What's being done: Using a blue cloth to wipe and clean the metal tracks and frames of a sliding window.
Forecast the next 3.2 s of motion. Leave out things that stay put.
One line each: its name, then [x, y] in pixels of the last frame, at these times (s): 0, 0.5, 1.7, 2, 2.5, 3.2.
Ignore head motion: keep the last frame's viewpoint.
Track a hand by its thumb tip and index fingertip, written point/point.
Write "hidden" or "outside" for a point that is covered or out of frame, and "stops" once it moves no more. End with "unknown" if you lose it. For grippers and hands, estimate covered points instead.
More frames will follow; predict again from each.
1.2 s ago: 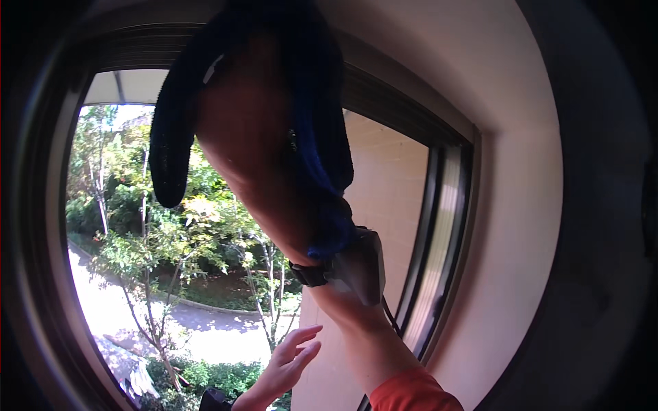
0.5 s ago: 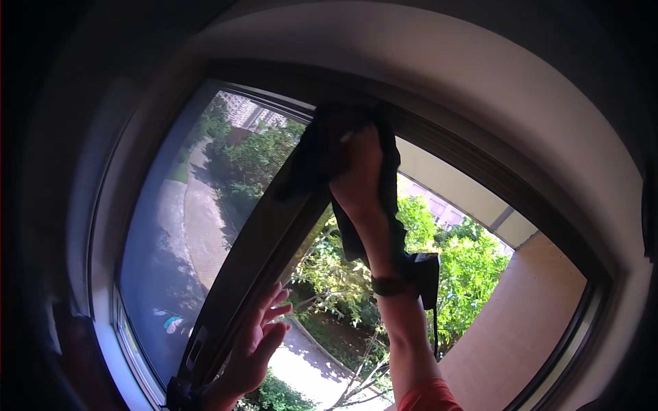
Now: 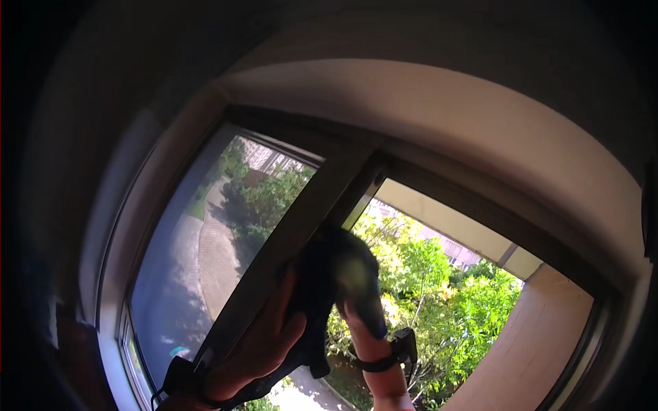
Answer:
dark blue cloth: [325, 275] [337, 235] [353, 171] [328, 147] [309, 144] [326, 147]
left hand: [301, 308]/[294, 264] [353, 237]/[325, 177] [361, 151]/[368, 133] [327, 132]/[331, 117] [306, 131]/[308, 110] [331, 129]/[343, 121]
right hand: [339, 260]/[332, 234] [388, 268]/[404, 217] [513, 208]/[525, 196] [504, 201]/[516, 190] [479, 215]/[496, 213] [386, 213]/[388, 205]

